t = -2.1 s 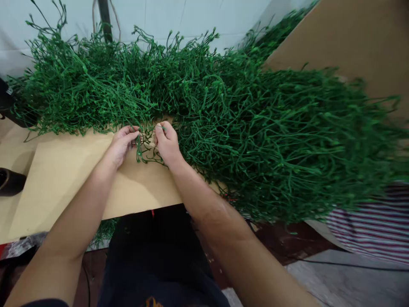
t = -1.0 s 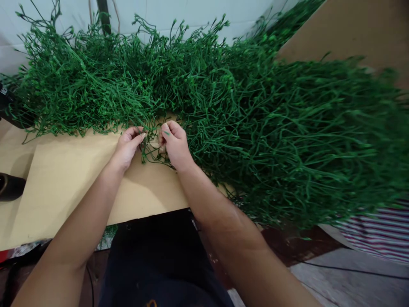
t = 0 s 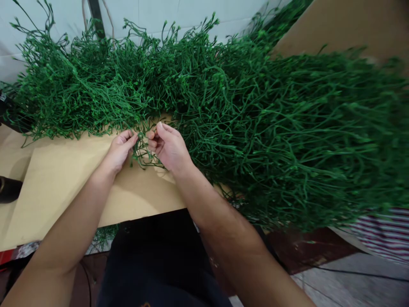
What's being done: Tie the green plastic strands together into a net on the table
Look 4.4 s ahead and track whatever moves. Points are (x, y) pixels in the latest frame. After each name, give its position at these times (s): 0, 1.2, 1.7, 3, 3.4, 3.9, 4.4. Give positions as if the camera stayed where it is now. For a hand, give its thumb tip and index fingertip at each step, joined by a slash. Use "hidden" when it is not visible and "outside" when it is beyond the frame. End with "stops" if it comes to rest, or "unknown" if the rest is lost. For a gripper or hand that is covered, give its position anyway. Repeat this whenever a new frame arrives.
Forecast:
small tangle of green plastic strands: (142, 149) (141, 150) (142, 155) (142, 157) (151, 161) (138, 161) (137, 148)
left hand: (140, 134)/(133, 142) (141, 135)/(133, 143) (142, 136)/(135, 145) (147, 141)/(138, 148) (153, 149)/(143, 154) (142, 150)/(133, 156) (132, 137)/(128, 147)
right hand: (153, 117)/(158, 133) (220, 113)/(205, 114) (138, 142)/(145, 147) (139, 141)/(157, 149) (160, 136)/(173, 157) unknown

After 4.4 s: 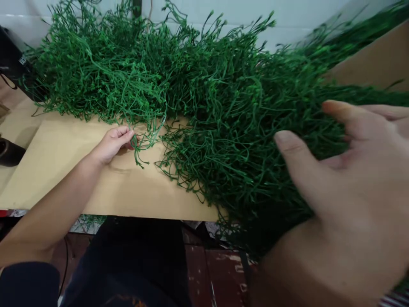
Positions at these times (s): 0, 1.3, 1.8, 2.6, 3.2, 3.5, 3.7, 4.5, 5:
small tangle of green plastic strands: (142, 143) (138, 144) (141, 141) (136, 136) (132, 132) (132, 126) (132, 125) (136, 151) (136, 152)
single green plastic strand: hidden hidden hidden hidden (129, 147) (120, 162) stops
left hand: (140, 131)/(133, 139) (138, 137)/(137, 133) (136, 137)/(139, 132) (125, 124)/(126, 120) (119, 123)/(114, 125) (117, 115)/(107, 117) (114, 112)/(106, 115) (142, 130)/(135, 139) (147, 134)/(139, 141)
right hand: (264, 140)/(294, 95) (132, 135)/(145, 141) (141, 134)/(144, 137) (145, 123)/(152, 133) (145, 121)/(154, 134) (150, 115)/(160, 131) (151, 115)/(162, 130) (133, 131)/(138, 142) (136, 126)/(143, 142)

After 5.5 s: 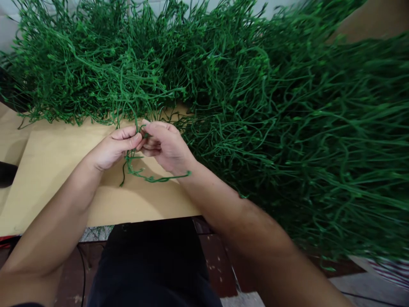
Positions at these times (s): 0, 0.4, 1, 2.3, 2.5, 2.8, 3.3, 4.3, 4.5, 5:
small tangle of green plastic strands: (137, 158) (130, 136) (116, 115) (135, 143) (138, 144) (140, 147) (140, 156) (141, 148) (138, 148) (136, 155)
left hand: (147, 133)/(134, 147) (126, 106)/(131, 124) (109, 104)/(115, 105) (135, 134)/(138, 136) (138, 134)/(140, 136) (144, 133)/(136, 138) (150, 128)/(135, 141) (141, 123)/(136, 136) (139, 124)/(137, 137) (145, 127)/(143, 141)
right hand: (135, 118)/(152, 140) (215, 71)/(208, 106) (175, 124)/(174, 123) (132, 142)/(141, 139) (128, 140)/(143, 144) (136, 131)/(152, 143) (143, 143)/(156, 156) (169, 137)/(170, 151) (186, 133)/(182, 140) (171, 131)/(173, 118)

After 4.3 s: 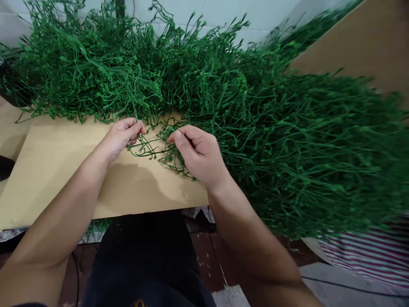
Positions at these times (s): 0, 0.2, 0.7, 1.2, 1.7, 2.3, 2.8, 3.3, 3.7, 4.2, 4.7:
small tangle of green plastic strands: (144, 145) (142, 145) (141, 150) (139, 150) (141, 150) (143, 152) (125, 135) (142, 155) (133, 152) (151, 172) (150, 169)
left hand: (146, 123)/(141, 133) (144, 123)/(142, 134) (152, 125)/(149, 138) (148, 130)/(147, 137) (146, 128)/(143, 136) (149, 130)/(147, 138) (123, 115)/(121, 124) (153, 129)/(149, 139) (133, 121)/(130, 128) (162, 152)/(157, 160) (158, 148)/(153, 156)
right hand: (174, 133)/(173, 146) (187, 131)/(183, 138) (175, 129)/(176, 119) (142, 144)/(148, 148) (148, 143)/(148, 150) (148, 148)/(151, 153) (138, 178)/(142, 186) (142, 152)/(148, 156) (141, 177)/(144, 186) (262, 119)/(271, 105) (180, 139)/(184, 121)

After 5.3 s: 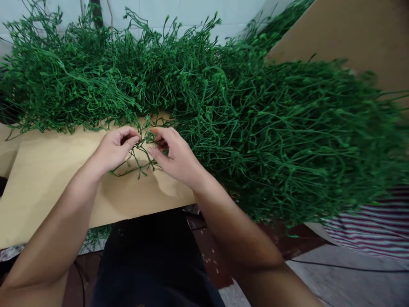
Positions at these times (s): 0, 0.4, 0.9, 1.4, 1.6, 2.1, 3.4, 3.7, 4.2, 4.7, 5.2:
left hand: (141, 141)/(140, 143) (139, 146)/(133, 144) (141, 149)/(140, 151) (139, 146)/(138, 149) (141, 147)/(140, 150) (140, 147)/(139, 149) (142, 143)/(141, 146) (139, 143)/(140, 145) (137, 143)/(138, 144) (137, 140)/(136, 145) (132, 135)/(129, 142)
right hand: (148, 150)/(147, 136) (154, 149)/(151, 151) (149, 154)/(151, 157) (149, 153)/(147, 144) (150, 155)/(144, 151) (147, 154)/(150, 157) (158, 137)/(157, 147) (145, 140)/(148, 147) (140, 152)/(150, 159) (148, 144)/(155, 159) (151, 176)/(161, 187)

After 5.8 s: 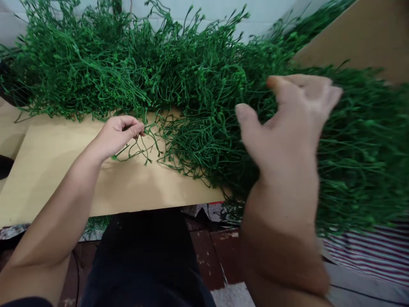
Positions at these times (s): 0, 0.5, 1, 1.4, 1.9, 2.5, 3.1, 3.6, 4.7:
small tangle of green plastic strands: (139, 147) (139, 151) (144, 151) (143, 147) (132, 145) (131, 136) (126, 138) (128, 134) (122, 135)
left hand: (147, 126)/(143, 136) (150, 126)/(143, 138) (158, 130)/(149, 140) (149, 129)/(145, 139) (130, 118)/(126, 128) (127, 105)/(124, 122) (126, 102)/(122, 121) (123, 97)/(118, 119) (118, 100)/(114, 118)
right hand: (228, 111)/(245, 87) (145, 137)/(149, 141) (150, 135)/(158, 143) (151, 137)/(161, 148) (144, 162)/(151, 174) (162, 150)/(158, 146) (129, 153)/(129, 157) (148, 145)/(147, 150) (205, 135)/(208, 136)

